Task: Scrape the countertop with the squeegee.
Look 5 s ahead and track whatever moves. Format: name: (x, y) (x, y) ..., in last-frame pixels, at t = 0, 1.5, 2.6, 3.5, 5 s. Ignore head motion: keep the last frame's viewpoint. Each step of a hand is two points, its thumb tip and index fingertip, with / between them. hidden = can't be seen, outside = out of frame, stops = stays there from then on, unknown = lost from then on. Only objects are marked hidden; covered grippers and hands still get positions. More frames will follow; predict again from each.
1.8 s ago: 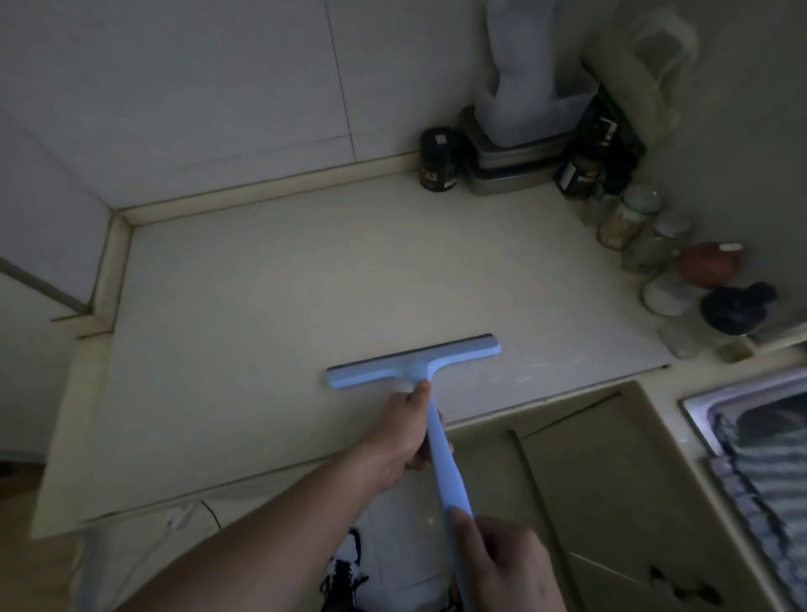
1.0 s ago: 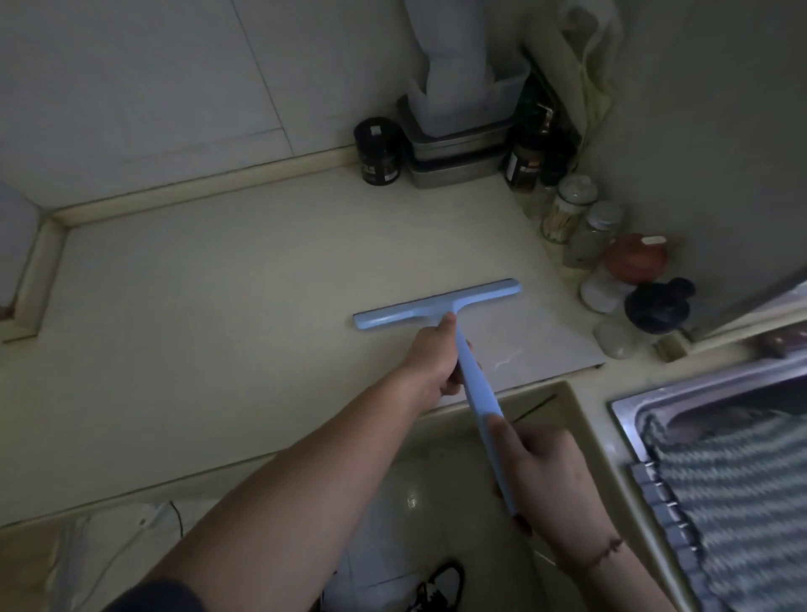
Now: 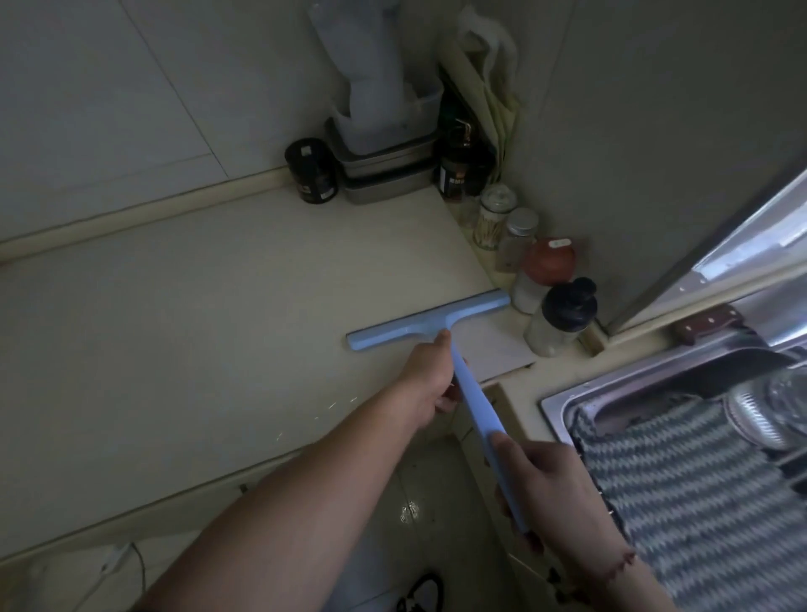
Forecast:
light blue squeegee: (449, 346) (420, 384) hidden hidden hidden
left hand: (443, 331)/(462, 365) (429, 384)/(446, 401) unknown
right hand: (495, 427)/(509, 503) (437, 564)/(452, 557) unknown

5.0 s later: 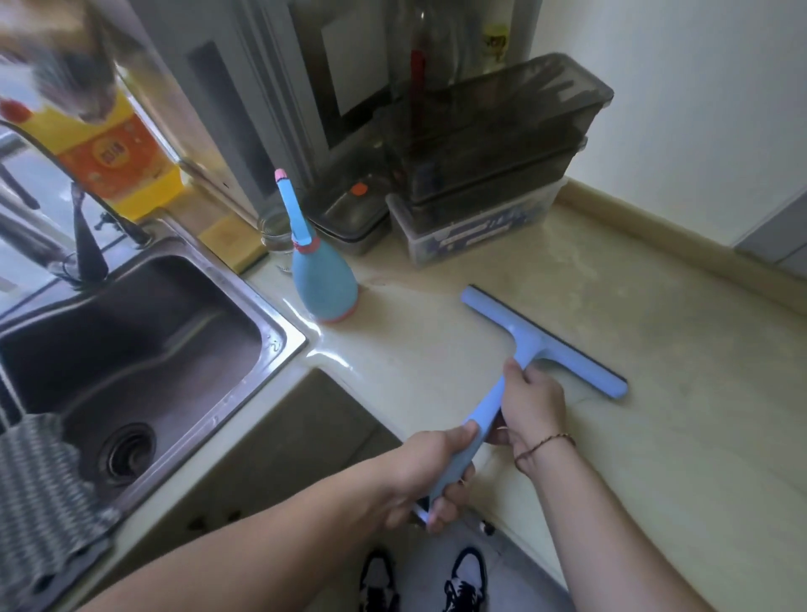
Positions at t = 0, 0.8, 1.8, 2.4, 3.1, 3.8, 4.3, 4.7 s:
light blue squeegee: (518, 362) (464, 418) (414, 365) (398, 365) (436, 403) (786, 317) (739, 315) (694, 369)
left hand: (475, 424)/(464, 475) (406, 497)/(391, 566) (371, 441)/(367, 497) (353, 438)/(352, 501) (377, 498)/(376, 561) (771, 345)/(777, 381) (719, 320)/(718, 337) (672, 376)/(683, 395)
right hand: (504, 358)/(490, 383) (451, 419)/(440, 459) (406, 362)/(401, 396) (402, 357)/(404, 400) (433, 398)/(415, 439) (755, 391)/(725, 407) (704, 374)/(688, 397) (652, 453)/(631, 470)

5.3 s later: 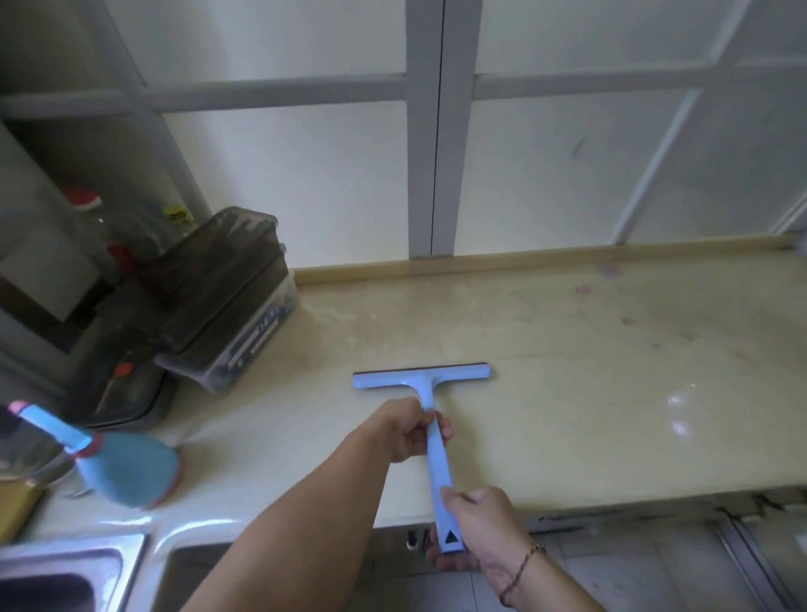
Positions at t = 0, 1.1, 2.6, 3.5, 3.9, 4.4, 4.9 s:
light blue squeegee: (427, 404) (444, 488) (328, 475) (472, 374) (548, 287) (540, 271) (549, 315)
left hand: (427, 418)/(441, 426) (442, 508)/(459, 520) (332, 493)/(343, 500) (469, 391)/(482, 394) (540, 296)/(553, 300) (532, 270)/(539, 280) (539, 319)/(554, 326)
right hand: (437, 490)/(439, 518) outside (318, 607)/outside (482, 473)/(476, 494) (562, 331)/(561, 342) (545, 305)/(550, 325) (569, 367)/(570, 397)

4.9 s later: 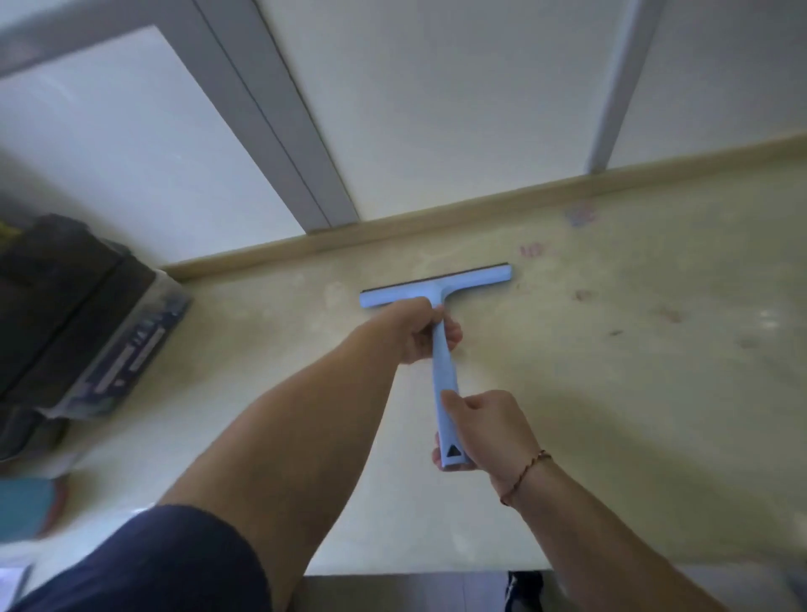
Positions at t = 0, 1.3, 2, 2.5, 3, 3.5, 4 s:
light blue squeegee: (438, 313) (428, 607) (483, 546) (577, 239) (570, 247) (607, 367) (631, 483)
left hand: (440, 311)/(452, 323) (441, 575)/outside (488, 514)/(507, 550) (573, 232)/(588, 246) (560, 249)/(569, 258) (593, 367)/(611, 378) (621, 471)/(640, 494)
right hand: (443, 394)/(443, 433) outside outside (598, 305)/(598, 348) (592, 314)/(599, 347) (642, 482)/(655, 540) outside

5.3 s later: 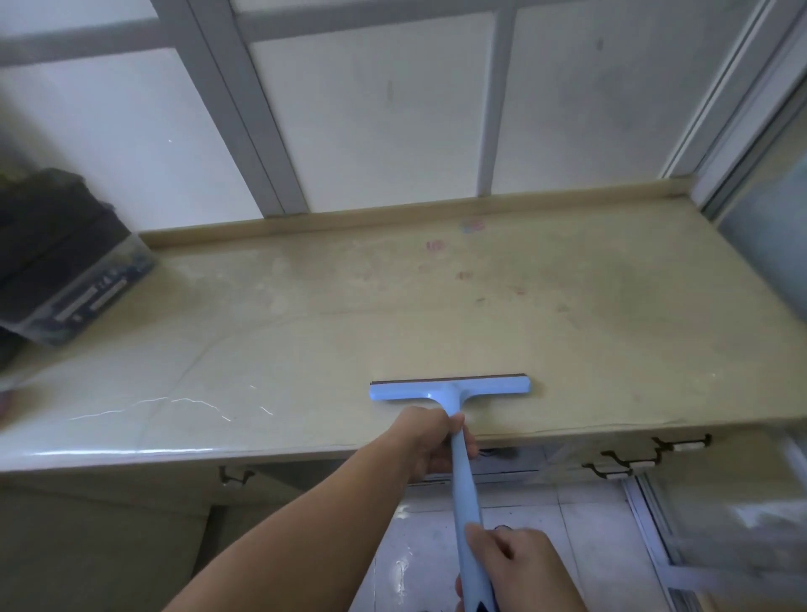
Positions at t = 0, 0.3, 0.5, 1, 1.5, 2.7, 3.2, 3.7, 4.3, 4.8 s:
light blue squeegee: (454, 415) (458, 411) (493, 349) (550, 214) (544, 217) (594, 322) (610, 347) (625, 373) (641, 405) (693, 256)
left hand: (459, 417)/(468, 434) (462, 409)/(472, 424) (501, 348)/(506, 362) (543, 214)/(554, 223) (534, 221)/(543, 229) (577, 321)/(597, 334) (589, 341)/(607, 357) (602, 364)/(617, 383) (615, 395)/(639, 419) (665, 252)/(682, 262)
right hand: (513, 578)/outside (465, 519)/(471, 571) (506, 429)/(499, 478) (565, 249)/(564, 277) (558, 249)/(560, 282) (624, 384)/(633, 432) (645, 415)/(656, 454) (664, 450)/(675, 501) (691, 497)/(694, 548) (741, 312)/(744, 345)

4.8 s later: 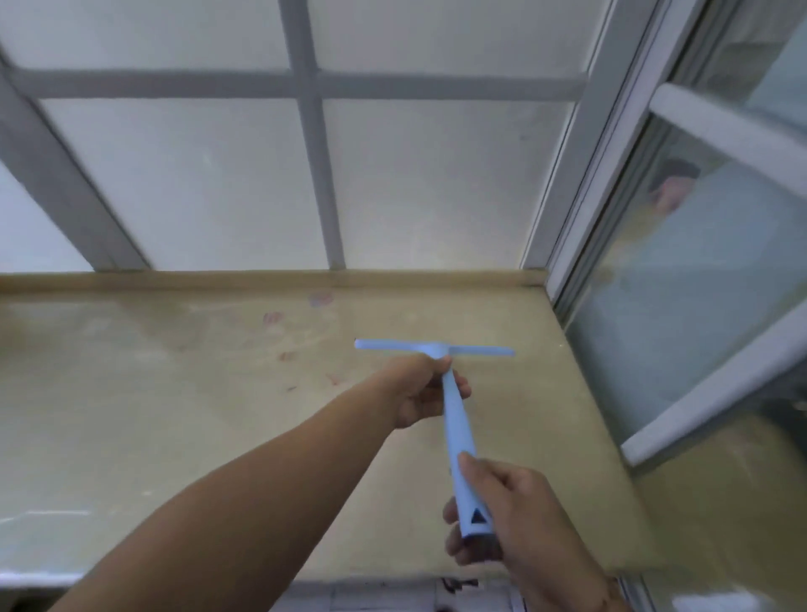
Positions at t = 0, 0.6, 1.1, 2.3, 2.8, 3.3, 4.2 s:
light blue squeegee: (448, 376) (487, 296) (495, 360) (517, 510) (524, 545) (516, 478) (508, 300)
left hand: (447, 360)/(457, 376) (485, 291)/(490, 301) (496, 363)/(502, 373) (522, 505)/(535, 535) (531, 541)/(543, 576) (525, 477)/(537, 501) (512, 302)/(516, 311)
right hand: (454, 458)/(449, 500) (500, 334)/(495, 352) (517, 426)/(511, 454) outside outside (544, 609)/outside (527, 348)/(523, 363)

